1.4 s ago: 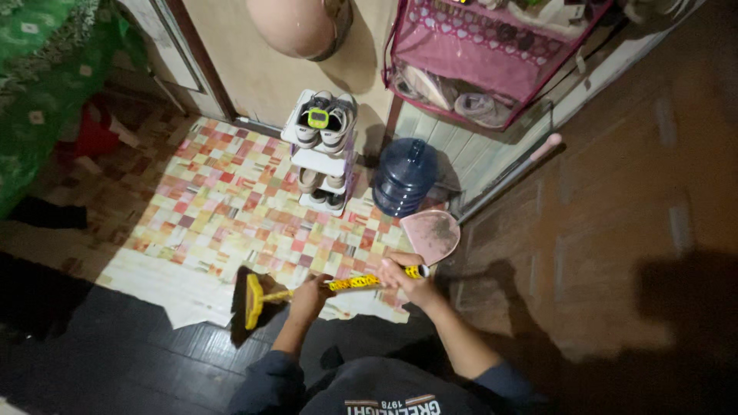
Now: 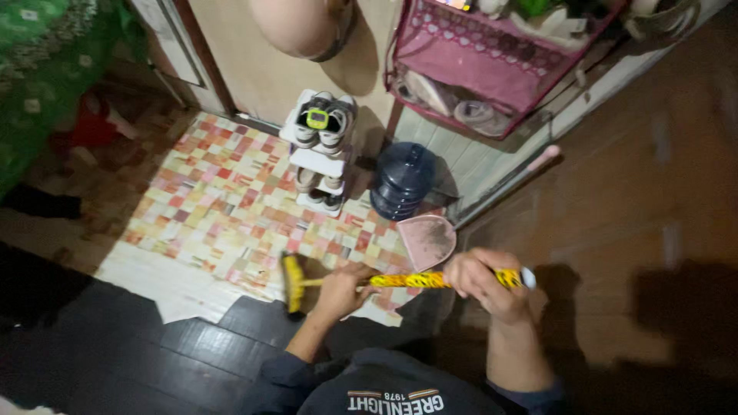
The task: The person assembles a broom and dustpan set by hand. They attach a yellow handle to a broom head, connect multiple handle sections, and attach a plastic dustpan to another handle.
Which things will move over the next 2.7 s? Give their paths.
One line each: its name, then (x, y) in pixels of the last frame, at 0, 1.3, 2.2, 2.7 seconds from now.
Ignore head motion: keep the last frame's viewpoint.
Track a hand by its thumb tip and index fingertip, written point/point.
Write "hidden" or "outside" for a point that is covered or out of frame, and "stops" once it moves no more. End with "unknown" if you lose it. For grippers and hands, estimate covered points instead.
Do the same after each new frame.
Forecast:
yellow broom: (386, 280) (419, 271) (397, 272) (415, 277)
left hand: (378, 291)/(377, 274) (413, 280)/(419, 265) (376, 282)/(380, 269) (399, 287)/(402, 273)
right hand: (473, 264)/(481, 289) (421, 300)/(445, 306) (510, 241)/(511, 254) (464, 263)/(472, 279)

